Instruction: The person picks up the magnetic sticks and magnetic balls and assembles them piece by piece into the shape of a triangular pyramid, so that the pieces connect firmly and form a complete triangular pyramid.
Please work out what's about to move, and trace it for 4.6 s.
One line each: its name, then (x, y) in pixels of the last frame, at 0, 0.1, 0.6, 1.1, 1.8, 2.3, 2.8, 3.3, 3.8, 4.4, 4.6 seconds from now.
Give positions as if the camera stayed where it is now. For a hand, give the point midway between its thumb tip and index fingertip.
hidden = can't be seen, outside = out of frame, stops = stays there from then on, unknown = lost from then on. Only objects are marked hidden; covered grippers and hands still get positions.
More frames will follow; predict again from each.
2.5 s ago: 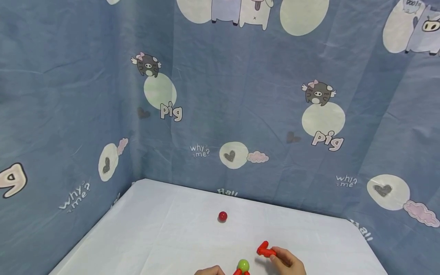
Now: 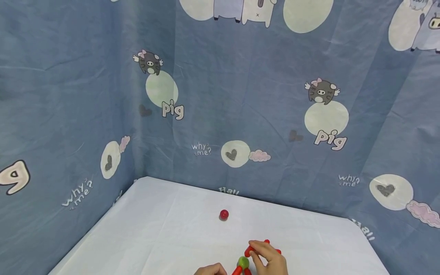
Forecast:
right hand: (242, 246) (242, 246) (241, 247) (240, 248) (239, 250) (239, 250) (238, 251) (237, 253) (237, 254) (241, 248) (248, 245)

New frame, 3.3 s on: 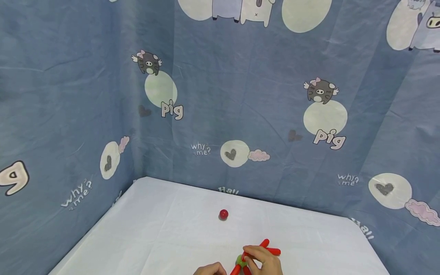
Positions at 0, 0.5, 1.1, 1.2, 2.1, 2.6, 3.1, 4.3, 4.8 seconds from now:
right hand: (237, 252) (236, 253) (240, 247) (247, 244) (280, 243) (279, 248) (278, 253) (273, 252) (273, 252)

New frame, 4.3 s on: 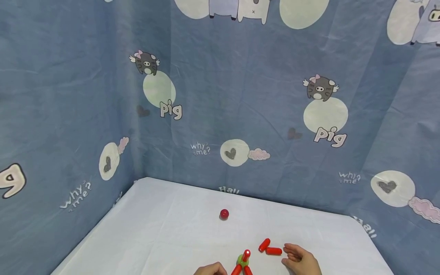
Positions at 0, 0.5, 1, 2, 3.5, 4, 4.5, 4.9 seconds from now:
red magnetic stick: (274, 251) (274, 251) (274, 251) (274, 251) (275, 246) (276, 245) (275, 243) (273, 241)
right hand: (275, 252) (274, 252) (272, 250) (269, 250) (269, 244) (270, 240) (270, 238) (269, 234)

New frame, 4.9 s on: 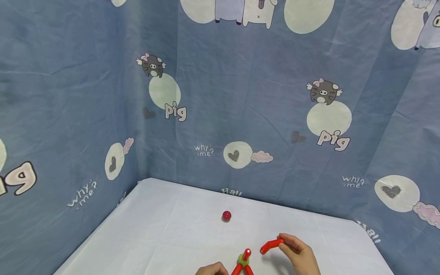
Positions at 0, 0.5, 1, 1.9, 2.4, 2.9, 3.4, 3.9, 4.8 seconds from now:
red magnetic stick: (276, 243) (275, 240) (274, 240) (270, 246) (268, 249) (266, 254) (264, 260) (262, 265) (259, 269)
right hand: (271, 236) (272, 233) (270, 233) (263, 241) (261, 244) (258, 250) (255, 254) (253, 259) (251, 266)

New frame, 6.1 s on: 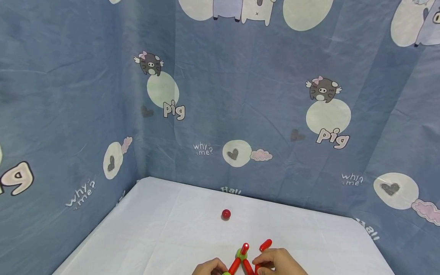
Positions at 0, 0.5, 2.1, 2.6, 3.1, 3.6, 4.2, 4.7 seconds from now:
right hand: (248, 267) (249, 267) (276, 253) (274, 252) (272, 247) (270, 245) (266, 242) (261, 240)

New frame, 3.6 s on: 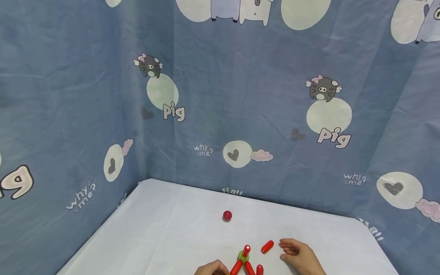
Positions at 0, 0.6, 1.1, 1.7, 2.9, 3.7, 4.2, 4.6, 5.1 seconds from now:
red magnetic stick: (267, 247) (267, 247) (268, 247) (267, 247) (270, 241) (270, 234) (269, 233) (265, 235) (253, 246)
right hand: (271, 247) (267, 244) (262, 241) (261, 243) (266, 237) (266, 229) (265, 225) (261, 228) (247, 239)

